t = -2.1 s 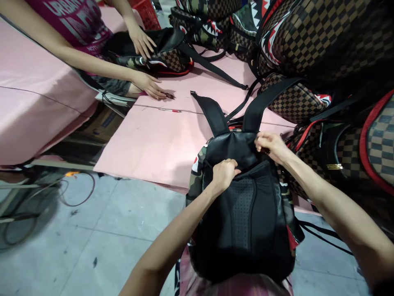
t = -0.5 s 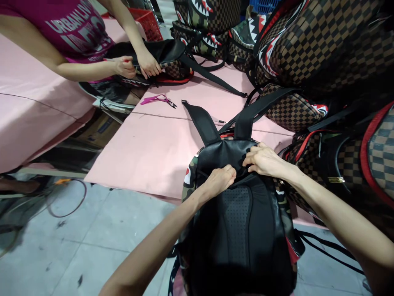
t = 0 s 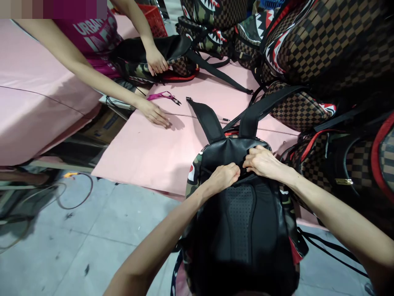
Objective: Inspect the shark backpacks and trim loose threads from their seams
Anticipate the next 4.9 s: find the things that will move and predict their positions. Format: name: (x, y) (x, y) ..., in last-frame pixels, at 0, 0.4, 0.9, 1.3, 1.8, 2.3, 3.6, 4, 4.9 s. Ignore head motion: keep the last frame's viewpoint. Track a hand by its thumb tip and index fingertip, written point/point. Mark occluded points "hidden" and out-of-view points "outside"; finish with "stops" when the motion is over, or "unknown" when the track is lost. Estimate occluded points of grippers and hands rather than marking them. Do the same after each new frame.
checkered camo shark backpack: (241, 215) (242, 215) (244, 216) (243, 233) (246, 244) (246, 249) (246, 240) (245, 240) (250, 240)
small black thread snips: (244, 169) (244, 168) (250, 165) (258, 188) (261, 220) (256, 225) (254, 212) (252, 210) (254, 193)
left hand: (237, 174)/(237, 178) (236, 174)/(237, 177) (234, 191)/(232, 195) (236, 212)/(237, 213) (242, 242)/(242, 248) (244, 244)/(243, 251) (243, 231)/(239, 244) (243, 229)/(241, 239) (244, 219)/(240, 219)
right hand: (247, 169)/(247, 169) (248, 169)/(245, 168) (252, 166)/(248, 162) (261, 190)/(256, 185) (264, 223)/(259, 220) (264, 226)/(259, 220) (261, 215)/(258, 212) (259, 210)/(256, 208) (258, 195)/(257, 191)

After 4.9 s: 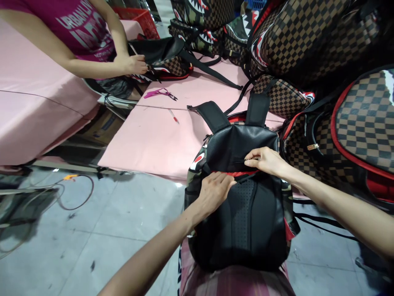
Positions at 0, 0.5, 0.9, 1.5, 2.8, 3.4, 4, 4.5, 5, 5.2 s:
checkered camo shark backpack: (240, 196) (240, 194) (238, 194) (237, 196) (236, 195) (237, 196) (236, 220) (238, 253) (243, 250) (243, 243)
small black thread snips: (243, 161) (244, 159) (241, 168) (236, 169) (235, 167) (239, 159) (255, 191) (288, 225) (307, 198) (269, 209)
left hand: (235, 180)/(232, 182) (234, 175)/(232, 179) (227, 172)/(227, 177) (222, 171)/(224, 172) (219, 166)/(222, 166) (225, 170)/(225, 166) (239, 216)/(241, 223) (244, 247)/(245, 262) (250, 251)/(247, 273) (255, 250)/(254, 269)
right hand: (246, 161)/(246, 161) (247, 160)/(247, 161) (245, 168)/(244, 168) (240, 167)/(238, 167) (238, 165)/(238, 165) (242, 158)/(242, 158) (248, 207)/(246, 200) (275, 254)/(291, 246) (284, 219)/(284, 222) (266, 225)/(268, 217)

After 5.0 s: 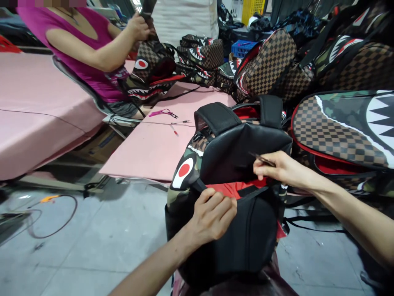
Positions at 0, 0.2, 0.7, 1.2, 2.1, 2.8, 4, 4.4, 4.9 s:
checkered camo shark backpack: (228, 200) (229, 200) (230, 200) (226, 199) (225, 189) (219, 168) (215, 166) stops
small black thread snips: (263, 160) (247, 179) (245, 165) (286, 166) (275, 128) (221, 127) (205, 131) stops
left hand: (232, 199)/(231, 214) (236, 199)/(235, 211) (233, 189)/(232, 198) (225, 185)/(223, 193) (220, 163)/(217, 166) (198, 137)/(199, 137) stops
right hand: (251, 173)/(254, 180) (244, 187)/(247, 187) (242, 177)/(245, 179) (283, 167)/(285, 172) (266, 127)/(271, 134) (218, 129)/(220, 125) (207, 130)/(207, 131) (206, 129)/(207, 131) (203, 130)/(206, 132)

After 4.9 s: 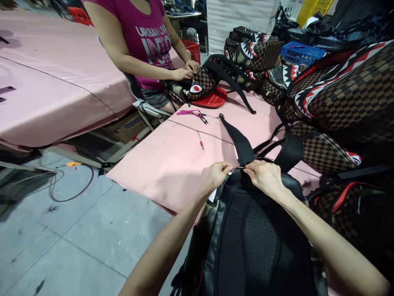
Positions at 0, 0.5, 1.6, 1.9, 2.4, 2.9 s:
small black thread snips: (243, 168) (243, 167) (243, 168) (244, 169) (245, 170) (257, 158)
right hand: (245, 169)/(246, 169) (246, 168)/(247, 168) (246, 169)/(245, 170) (248, 170)/(246, 169) (247, 168)/(245, 169) (258, 158)/(256, 157)

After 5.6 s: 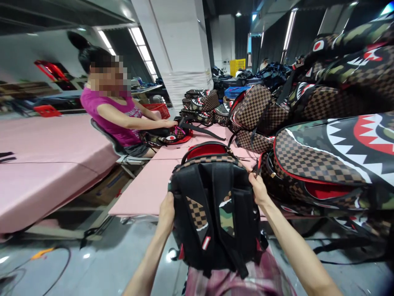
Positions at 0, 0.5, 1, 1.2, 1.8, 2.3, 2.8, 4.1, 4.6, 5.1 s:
checkered camo shark backpack: (214, 210) (219, 204) (215, 203) (213, 202) (218, 204) (217, 206) (218, 208) hidden hidden (139, 181)
small black thread snips: (255, 169) (259, 158) (252, 167) (248, 177) (253, 194) (251, 187) (251, 187) (261, 194) (301, 178) (386, 145)
checkered camo shark backpack: (342, 156) (342, 156) (342, 156) (342, 156) (342, 156) (342, 156) (342, 156) (342, 156) (342, 156) (371, 150)
left hand: (170, 189)/(178, 191) (164, 172)/(181, 173) (180, 182)/(181, 188) (177, 183)/(181, 186) (177, 197)/(186, 198) (176, 202)/(192, 201) (174, 199)/(191, 201) unknown
right hand: (251, 170)/(242, 164) (250, 162)/(242, 159) (247, 168)/(242, 167) (242, 179)/(242, 182) (251, 191)/(250, 185) (248, 188)/(247, 186) (249, 188)/(248, 184) (255, 194)/(254, 196) (321, 201)/(317, 190) (360, 146)/(374, 150)

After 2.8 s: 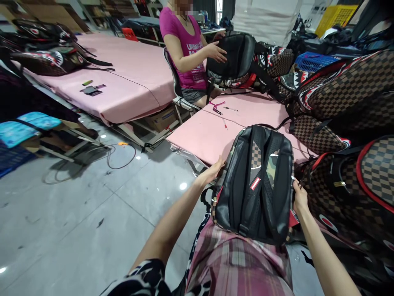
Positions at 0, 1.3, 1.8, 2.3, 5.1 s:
checkered camo shark backpack: (255, 183) hidden hidden (214, 126) hidden
small black thread snips: (295, 182) (310, 195) outside outside (296, 223)
checkered camo shark backpack: (377, 174) (377, 174) (377, 174) outside (241, 192)
right hand: (293, 181)/(291, 177) (303, 191)/(298, 192) outside outside (292, 226)/(290, 214)

